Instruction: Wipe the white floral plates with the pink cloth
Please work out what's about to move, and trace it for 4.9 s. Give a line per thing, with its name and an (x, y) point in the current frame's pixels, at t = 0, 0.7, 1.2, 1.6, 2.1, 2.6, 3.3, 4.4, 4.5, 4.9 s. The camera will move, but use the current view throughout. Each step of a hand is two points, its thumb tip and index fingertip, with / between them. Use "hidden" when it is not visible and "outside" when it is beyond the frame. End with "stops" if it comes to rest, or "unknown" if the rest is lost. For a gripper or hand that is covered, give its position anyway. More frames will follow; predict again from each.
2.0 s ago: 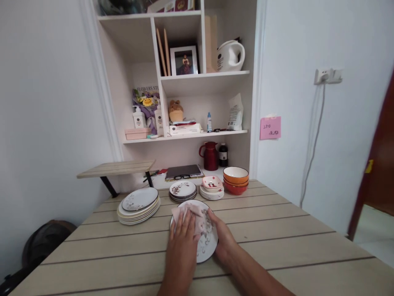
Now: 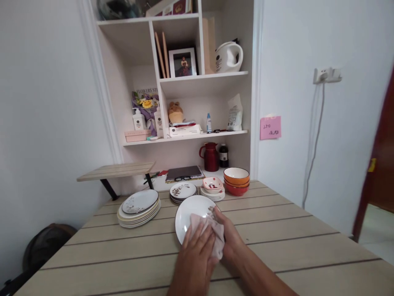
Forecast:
white floral plate: (198, 223) (199, 224) (196, 234) (198, 225) (197, 224) (186, 224) (191, 225) (192, 226) (191, 226) (196, 230)
pink cloth: (207, 234) (208, 242) (187, 227) (198, 224) (197, 224) (185, 225) (191, 224) (195, 222) (192, 227) (193, 221)
left hand: (214, 257)/(218, 233) (220, 271)/(217, 241) (194, 247)/(195, 225) (177, 218)/(185, 214) (186, 221)/(195, 215) (178, 221)/(188, 218) (181, 220)/(194, 216) (180, 220)/(193, 214) (179, 220)/(192, 215) (184, 221)/(197, 217)
right hand: (210, 208)/(200, 216) (210, 208)/(198, 214) (206, 212)/(194, 216) (210, 208)/(202, 210) (209, 206)/(212, 200) (201, 234)/(187, 223) (201, 233)/(187, 223) (205, 229)/(194, 218) (202, 235)/(190, 225) (202, 227)/(193, 214)

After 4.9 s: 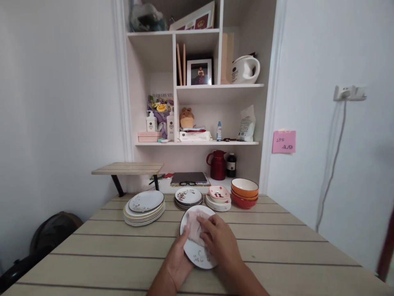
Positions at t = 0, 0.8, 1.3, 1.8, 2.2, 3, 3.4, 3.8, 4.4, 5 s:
pink cloth: (198, 227) (203, 224) (190, 223) (193, 231) (200, 234) (194, 241) (197, 226) (189, 226) (191, 234) (191, 235)
right hand: (206, 234)/(198, 220) (211, 232)/(204, 217) (198, 231)/(189, 218) (203, 238)/(192, 222) (209, 239)/(201, 229) (203, 248)/(197, 235) (209, 233)/(204, 224) (199, 228)/(194, 220) (200, 236)/(194, 227) (201, 236)/(195, 227)

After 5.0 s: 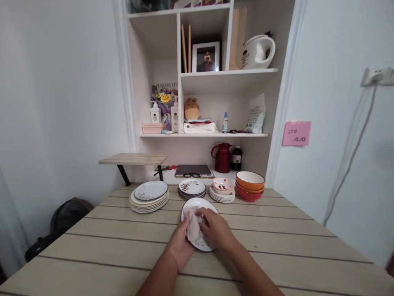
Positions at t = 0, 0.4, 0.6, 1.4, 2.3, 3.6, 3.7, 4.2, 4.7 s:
pink cloth: (193, 223) (199, 223) (194, 225) (197, 209) (201, 240) (200, 240) (201, 234) (199, 239) (200, 240)
right hand: (203, 224)/(197, 215) (209, 226)/(205, 217) (203, 225)/(197, 214) (208, 212)/(205, 201) (203, 225)/(197, 219) (202, 222)/(201, 221) (202, 217)/(201, 215) (202, 222)/(202, 222) (205, 224)/(205, 226)

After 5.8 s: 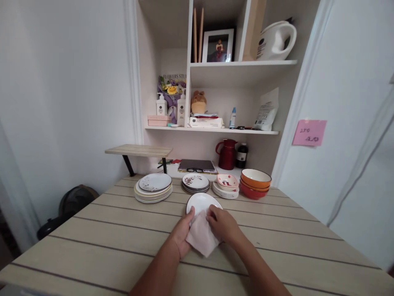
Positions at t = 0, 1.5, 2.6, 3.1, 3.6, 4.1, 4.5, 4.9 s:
pink cloth: (203, 234) (203, 238) (200, 226) (203, 227) (205, 227) (207, 219) (203, 219) (202, 228)
right hand: (208, 217)/(208, 219) (207, 231)/(205, 225) (204, 222)/(205, 220) (208, 221)/(208, 220) (210, 220)/(210, 217) (212, 215)/(211, 210) (207, 214)/(205, 208) (205, 221)/(203, 215)

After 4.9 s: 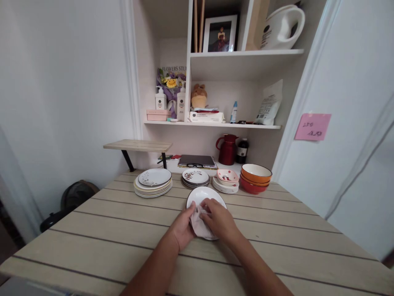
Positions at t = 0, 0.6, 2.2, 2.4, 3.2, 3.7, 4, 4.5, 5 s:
pink cloth: (202, 222) (202, 224) (204, 206) (202, 202) (204, 214) (214, 214) (217, 217) (204, 206) (211, 208)
left hand: (198, 202)/(207, 203) (198, 202)/(207, 204) (192, 200)/(202, 199) (189, 198)/(200, 196) (192, 202)/(187, 195) (200, 207)/(205, 195) (219, 229)/(230, 221) (209, 215)/(216, 205) (211, 221)/(223, 214)
right hand: (205, 215)/(203, 209) (206, 218)/(205, 212) (233, 191)/(235, 186) (226, 194)/(215, 194) (222, 204)/(207, 201) (228, 201)/(214, 199) (229, 200)/(214, 201) (225, 200)/(210, 199) (227, 198)/(212, 199)

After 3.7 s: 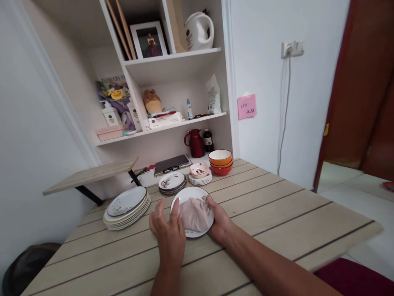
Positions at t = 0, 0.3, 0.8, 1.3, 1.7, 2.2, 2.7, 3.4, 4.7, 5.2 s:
white floral plate: (192, 212) (191, 212) (190, 217) (190, 216) (194, 208) (187, 218) (195, 206) (195, 207) (198, 204) (196, 209)
pink cloth: (195, 214) (197, 216) (184, 211) (190, 210) (186, 207) (189, 211) (194, 208) (198, 210) (195, 210) (188, 209)
left hand: (179, 215)/(180, 201) (202, 227)/(208, 214) (190, 218)/(194, 205) (194, 223)/(202, 210) (189, 219)/(194, 208) (193, 222)/(200, 210) (195, 224)/(203, 211) (197, 227)/(206, 212) (192, 226)/(200, 214) (189, 224)/(193, 209)
right hand: (204, 196)/(191, 199) (204, 194)/(192, 201) (200, 196)/(188, 202) (202, 194)/(189, 200) (206, 191)/(193, 194) (200, 195)/(188, 201) (207, 190)/(194, 194) (206, 191)/(194, 197) (210, 189)/(199, 192) (205, 194)/(195, 196)

